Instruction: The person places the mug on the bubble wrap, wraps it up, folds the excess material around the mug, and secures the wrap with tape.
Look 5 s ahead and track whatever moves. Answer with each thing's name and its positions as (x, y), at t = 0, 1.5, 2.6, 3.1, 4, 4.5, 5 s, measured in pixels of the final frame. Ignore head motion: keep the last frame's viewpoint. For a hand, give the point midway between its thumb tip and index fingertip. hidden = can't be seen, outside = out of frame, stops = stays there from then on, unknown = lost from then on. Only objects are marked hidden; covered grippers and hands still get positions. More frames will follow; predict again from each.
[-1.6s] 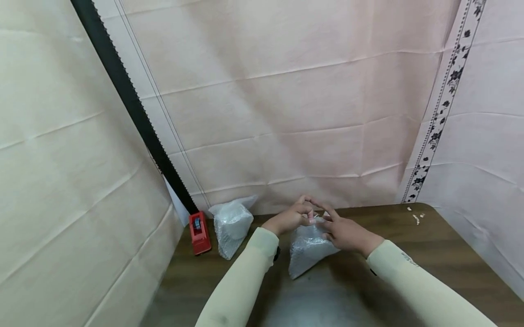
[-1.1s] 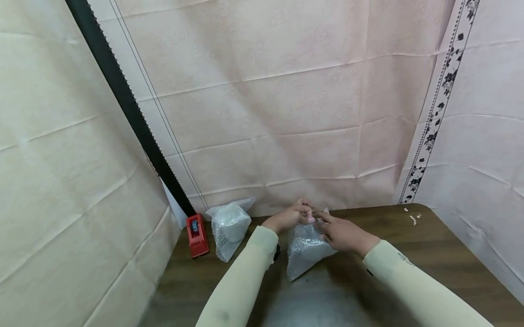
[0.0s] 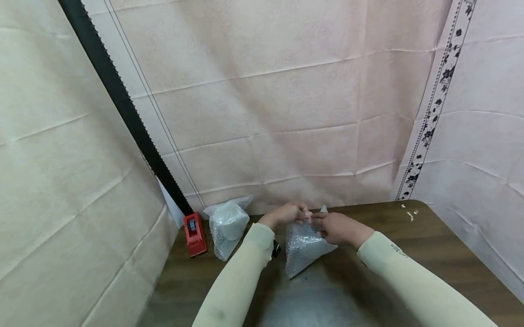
left hand: (306, 217) (305, 244) (305, 241) (305, 242) (294, 224) (285, 227) (292, 227)
right hand: (313, 230) (314, 230) (314, 230) (311, 225) (318, 224) (326, 231) (324, 230)

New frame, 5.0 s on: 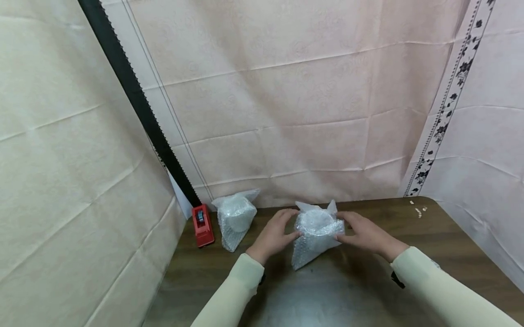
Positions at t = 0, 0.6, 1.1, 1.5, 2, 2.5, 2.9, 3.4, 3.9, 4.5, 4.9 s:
bubble-wrapped mug: (316, 232) (314, 233) (315, 233) (311, 232) (304, 236) (304, 234) (305, 233) (302, 232) (297, 232) stops
left hand: (299, 222) (306, 218) (305, 220) (298, 229) (290, 229) (293, 230) (293, 231) (288, 229) (196, 225) (199, 224) (201, 224)
right hand: (331, 225) (321, 220) (321, 222) (314, 220) (303, 219) (308, 219) (303, 229) (301, 234) stops

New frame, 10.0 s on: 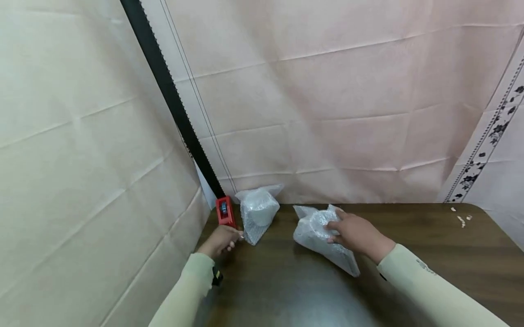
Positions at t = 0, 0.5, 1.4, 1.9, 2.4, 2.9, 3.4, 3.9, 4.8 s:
right hand: (325, 239) (324, 236) (324, 227) (326, 228) (324, 229) (326, 229) (326, 229) (327, 230) (332, 229)

